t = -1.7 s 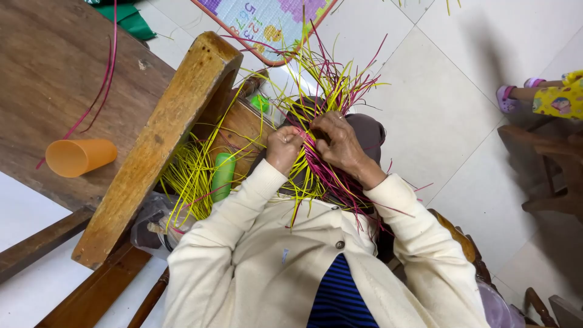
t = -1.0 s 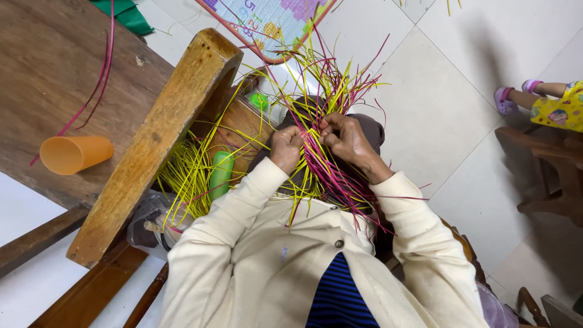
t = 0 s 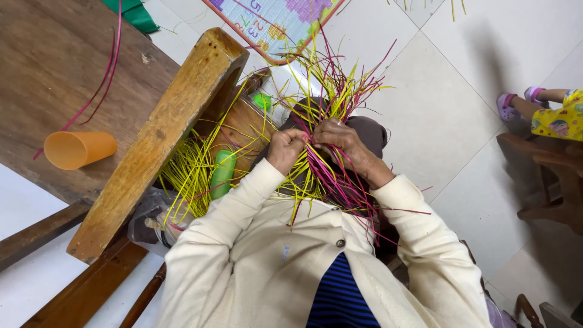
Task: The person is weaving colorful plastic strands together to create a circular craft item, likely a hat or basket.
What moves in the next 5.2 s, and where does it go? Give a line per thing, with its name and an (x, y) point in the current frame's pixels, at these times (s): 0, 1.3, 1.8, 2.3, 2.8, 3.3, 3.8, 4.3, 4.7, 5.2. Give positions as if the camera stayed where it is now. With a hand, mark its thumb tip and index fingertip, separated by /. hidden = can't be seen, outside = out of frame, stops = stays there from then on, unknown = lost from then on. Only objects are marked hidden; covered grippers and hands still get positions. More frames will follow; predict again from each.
left hand: (301, 139)/(309, 139) (306, 137)/(308, 140) (311, 133)/(313, 136) (307, 132)/(311, 134) (305, 131)/(307, 139) (309, 129)/(309, 134) (303, 115)/(303, 114) (295, 103)/(286, 110) (316, 136)/(309, 137) (314, 131)/(312, 132)
right hand: (313, 144)/(310, 144) (318, 128)/(312, 127) (313, 132)/(313, 131) (319, 134)/(316, 135) (316, 145)/(313, 142) (312, 144)/(315, 142) (313, 153)/(308, 148) (315, 153)/(310, 151) (318, 150)/(313, 149) (319, 150)/(316, 151)

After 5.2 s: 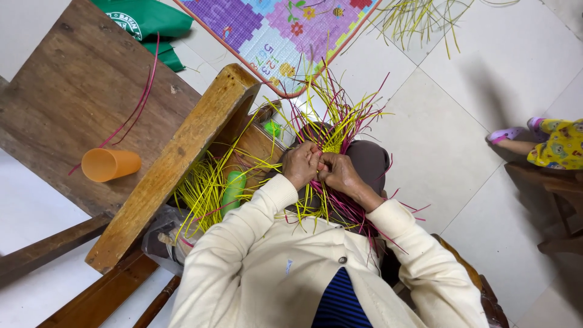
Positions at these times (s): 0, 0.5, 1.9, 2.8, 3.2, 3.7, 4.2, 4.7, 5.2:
yellow and magenta unfinished weaving: (328, 151) (328, 151) (335, 163) (319, 151) (319, 150) (321, 155) (325, 160) stops
single magenta strand: hidden hidden hidden hidden hidden hidden (410, 258) (339, 188) (378, 181)
left hand: (318, 153)/(316, 154) (319, 155)/(316, 154) (313, 151)/(311, 151) (309, 145)/(305, 145) (309, 143)/(305, 144) (311, 147)/(307, 149) (374, 231)/(391, 218) (332, 194)/(338, 195) (282, 168)/(285, 168)
right hand: (323, 170)/(320, 171) (322, 171)/(321, 171) (420, 247)/(414, 249) outside outside outside (411, 270)/(409, 274) (349, 173)/(349, 176) (479, 182)/(479, 178)

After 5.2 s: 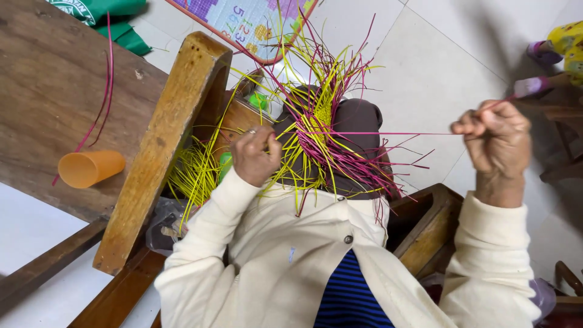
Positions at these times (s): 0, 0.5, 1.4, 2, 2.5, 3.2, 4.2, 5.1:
single magenta strand: (373, 133) (431, 142) (338, 165) (361, 151) (364, 143) (323, 160) (351, 133) (333, 114)
left hand: (269, 136)/(272, 136) (288, 132)/(283, 118) (326, 166)/(334, 170) (305, 210)/(312, 221) (245, 207)/(254, 212) (314, 162)/(317, 163) (249, 179)/(253, 183) (324, 110)/(330, 110)
right hand: (482, 116)/(481, 112) (463, 87)/(461, 88) (347, 156)/(337, 151) (431, 88)/(426, 93) (492, 101)/(486, 105) (328, 159)/(322, 156) (452, 95)/(452, 98) (337, 117)/(342, 113)

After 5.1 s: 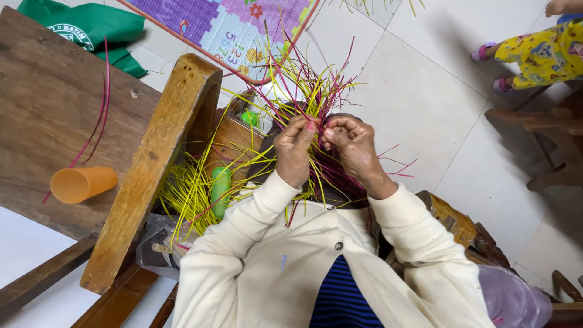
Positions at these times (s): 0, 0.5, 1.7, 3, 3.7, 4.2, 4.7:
yellow and magenta unfinished weaving: (314, 132) (314, 132) (297, 134) (300, 131) (302, 128) (301, 126) (303, 134)
single magenta strand: (320, 127) (307, 125) (287, 133) hidden hidden hidden hidden
left hand: (311, 123)/(317, 122) (252, 128)/(261, 136) (282, 133)/(277, 130) (292, 130)/(296, 130) (291, 130)/(292, 137) stops
right hand: (325, 130)/(329, 127) (345, 133)/(345, 132) (302, 137)/(296, 140) (298, 109)/(292, 109) (294, 142)/(296, 143) (287, 140)/(279, 133) (324, 125)/(328, 136)

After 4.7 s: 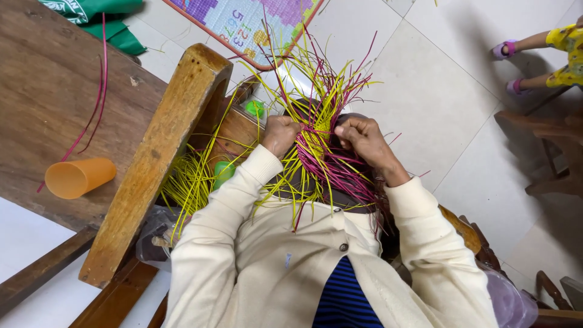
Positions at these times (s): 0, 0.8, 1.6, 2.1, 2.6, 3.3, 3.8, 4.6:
left hand: (299, 127)/(299, 131) (301, 128)/(302, 137) (294, 122)/(301, 118) (291, 131)/(293, 132) (294, 136)/(299, 132) (298, 135)/(302, 133) stops
right hand: (336, 128)/(340, 140) (310, 135)/(309, 131) (310, 129)/(311, 135) (310, 130)/(310, 136) (311, 133)/(309, 140) (304, 140)/(302, 138) (310, 139)/(310, 138) (311, 136)/(309, 137)

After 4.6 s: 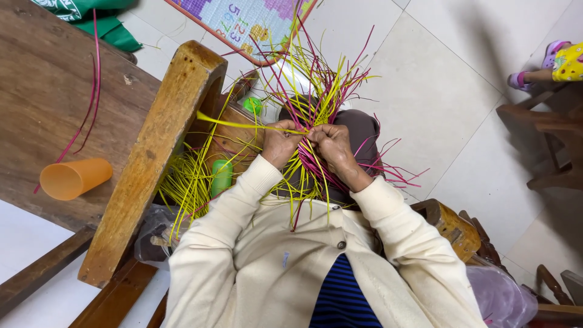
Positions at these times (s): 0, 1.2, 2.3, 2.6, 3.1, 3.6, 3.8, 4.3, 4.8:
left hand: (302, 133)/(305, 132) (302, 132)/(306, 131) (295, 134)/(300, 135) (295, 132)/(300, 135) (298, 132)/(303, 138) (300, 132)/(303, 138) (299, 132)/(302, 139) (291, 140)/(297, 138) (296, 136)/(301, 134)
right hand: (309, 134)/(308, 135) (313, 135)/(311, 138) (307, 139)/(298, 128) (308, 135)/(301, 128) (307, 134)/(306, 132) (312, 135)/(307, 130) (312, 135)/(309, 129) (299, 138)/(294, 134) (304, 154)/(299, 142)

